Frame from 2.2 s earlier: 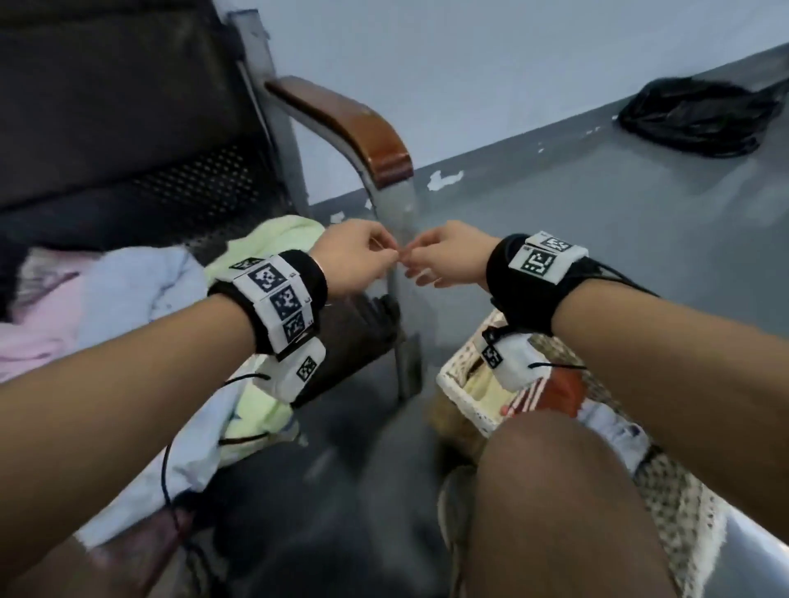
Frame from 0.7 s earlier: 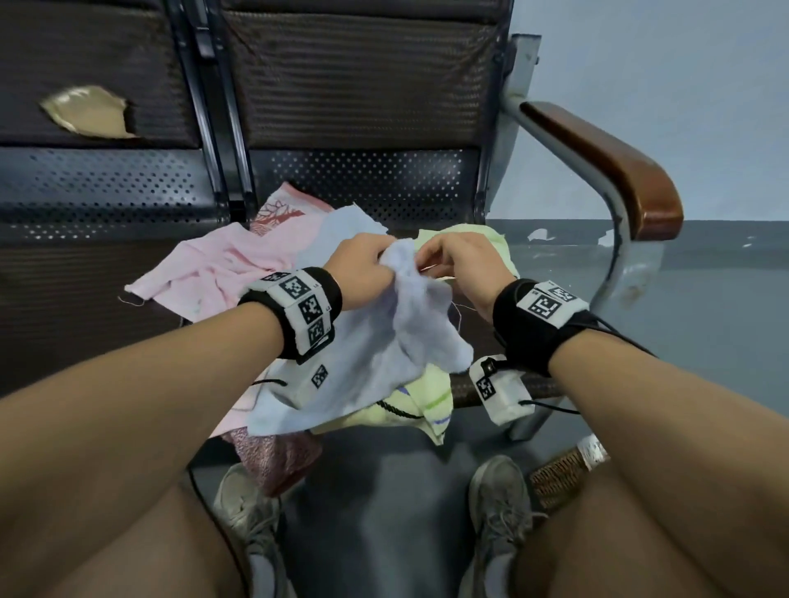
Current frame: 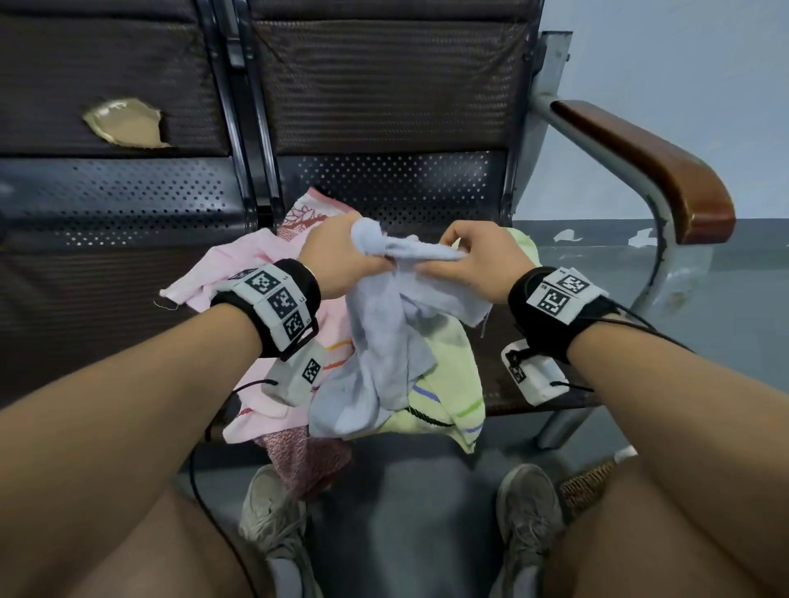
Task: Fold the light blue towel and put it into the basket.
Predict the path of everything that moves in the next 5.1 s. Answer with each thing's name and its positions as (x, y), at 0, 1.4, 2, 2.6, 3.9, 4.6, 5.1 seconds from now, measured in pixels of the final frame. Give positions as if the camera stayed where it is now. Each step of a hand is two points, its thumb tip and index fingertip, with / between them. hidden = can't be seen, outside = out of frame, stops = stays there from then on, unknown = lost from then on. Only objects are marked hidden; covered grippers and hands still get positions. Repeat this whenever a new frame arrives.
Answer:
light blue towel: (388, 318) (411, 300) (410, 298) (404, 295) (446, 228) (470, 196) (469, 223)
left hand: (396, 261)/(375, 249) (388, 185)/(374, 225) (379, 207)/(366, 215) (388, 177)/(402, 180) (315, 53)/(307, 101) outside/(340, 38) (450, 123)/(489, 110)
right hand: (417, 266)/(446, 259) (474, 242)/(465, 235) (496, 238)/(469, 234) (391, 310)/(437, 314) (572, 115)/(587, 145) (563, 27)/(606, 74) (518, 126)/(498, 125)

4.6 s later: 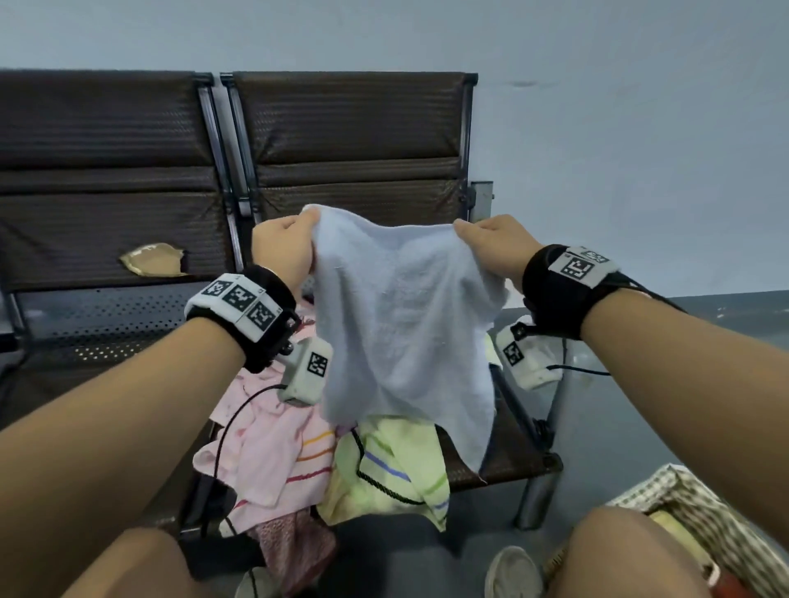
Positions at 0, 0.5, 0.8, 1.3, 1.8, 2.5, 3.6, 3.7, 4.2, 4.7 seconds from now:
light blue towel: (404, 323) (405, 343) (427, 345) (417, 274) (401, 370) (405, 391) (408, 405) (407, 405) (398, 403) (406, 372)
left hand: (319, 209)/(318, 233) (390, 278)/(412, 271) (397, 286)/(417, 273) (386, 203)/(391, 198) (364, 389)/(353, 391) (370, 359)/(373, 357) (376, 381)/(364, 389) (370, 377)/(361, 370) (372, 420)/(383, 383) (386, 333)/(373, 335)
right hand: (453, 220)/(480, 247) (434, 275)/(420, 278) (427, 266)/(412, 275) (457, 209)/(462, 222) (440, 381)/(447, 385) (443, 364)/(447, 371) (444, 393)/(452, 401) (442, 392)/(453, 403) (410, 399)/(411, 371) (422, 366)/(417, 364)

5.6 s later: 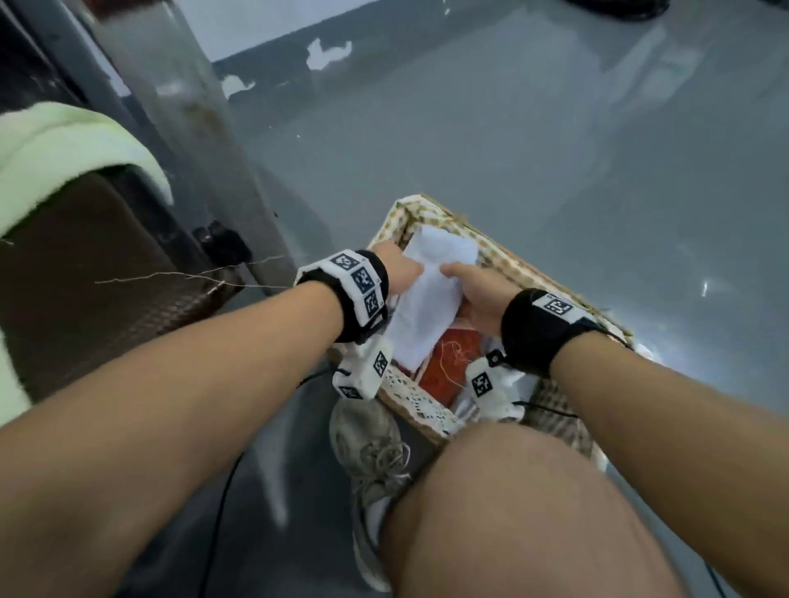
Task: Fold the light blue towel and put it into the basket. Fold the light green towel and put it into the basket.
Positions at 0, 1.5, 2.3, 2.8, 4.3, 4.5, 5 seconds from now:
light blue towel: (429, 293) hidden outside stops
light green striped towel: (62, 166) (7, 347) outside outside outside outside outside
left hand: (417, 266)/(406, 267) outside outside outside outside outside outside
right hand: (440, 269)/(440, 277) outside outside outside outside outside outside

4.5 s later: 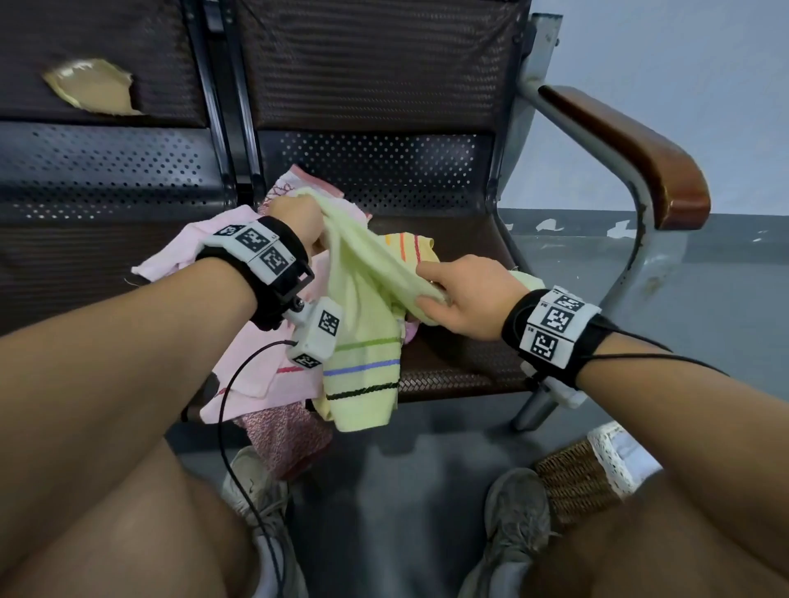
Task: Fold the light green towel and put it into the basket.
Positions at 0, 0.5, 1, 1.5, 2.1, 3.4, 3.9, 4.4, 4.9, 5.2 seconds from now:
light green striped towel: (367, 302) (386, 300) (399, 289) (414, 288) (401, 279) (420, 219) (426, 167) (451, 229) (484, 226) (473, 172)
left hand: (311, 213)/(319, 216) (378, 201)/(382, 201) (335, 195)/(337, 204) (366, 214)/(367, 212) (319, 207)/(327, 205) (332, 97)/(318, 106) outside (518, 87)/(503, 114) (459, 96)/(465, 97) (462, 16)/(465, 25)
right hand: (417, 299)/(431, 293) (411, 289)/(423, 314) (428, 254)/(429, 256) (462, 258)/(460, 282) (461, 296)/(469, 296) (519, 161)/(537, 174) (542, 18)/(533, 71) (490, 86)/(475, 101) (494, 100)/(495, 118) (539, 74)/(547, 95)

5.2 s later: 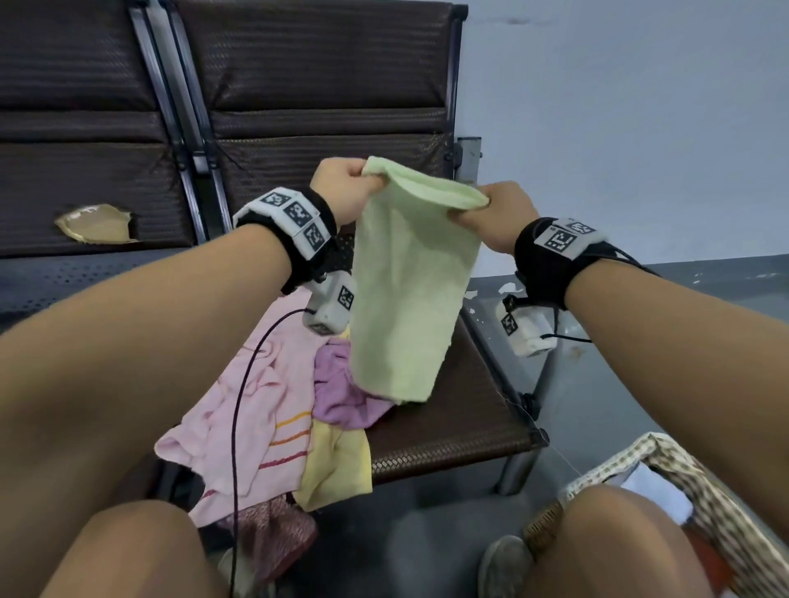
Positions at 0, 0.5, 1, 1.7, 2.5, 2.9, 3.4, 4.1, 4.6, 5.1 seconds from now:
light green striped towel: (409, 281) (403, 340) (399, 391) (393, 373) (404, 391) (393, 388) (419, 361) (711, 480) outside outside
left hand: (385, 178)/(388, 182) (363, 323)/(352, 339) (369, 346)/(363, 356) (379, 380)/(378, 366) (361, 360)/(354, 352) (362, 402)/(378, 368) (390, 301)/(376, 312) (711, 442)/(702, 439) outside (754, 576)/(737, 575)
right hand: (446, 212)/(456, 223) (440, 330)/(444, 343) (433, 370)/(433, 373) (406, 397)/(407, 375) (435, 370)/(442, 377) (410, 383)/(406, 363) (406, 350)/(409, 339) (709, 451)/(690, 445) outside outside

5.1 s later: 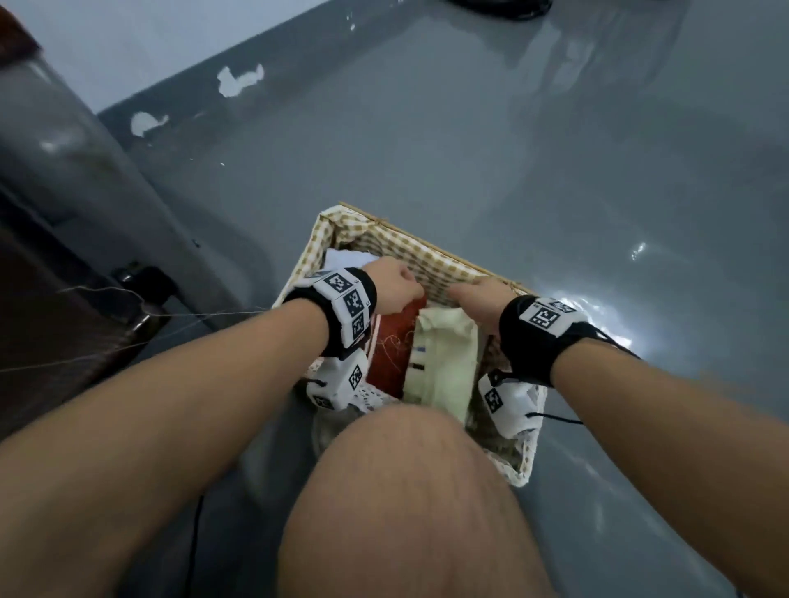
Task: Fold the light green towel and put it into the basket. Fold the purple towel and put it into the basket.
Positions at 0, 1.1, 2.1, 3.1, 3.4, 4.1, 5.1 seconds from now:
left hand: (422, 288)/(416, 295) outside outside outside outside outside outside
right hand: (446, 287)/(455, 300) outside outside outside outside outside outside

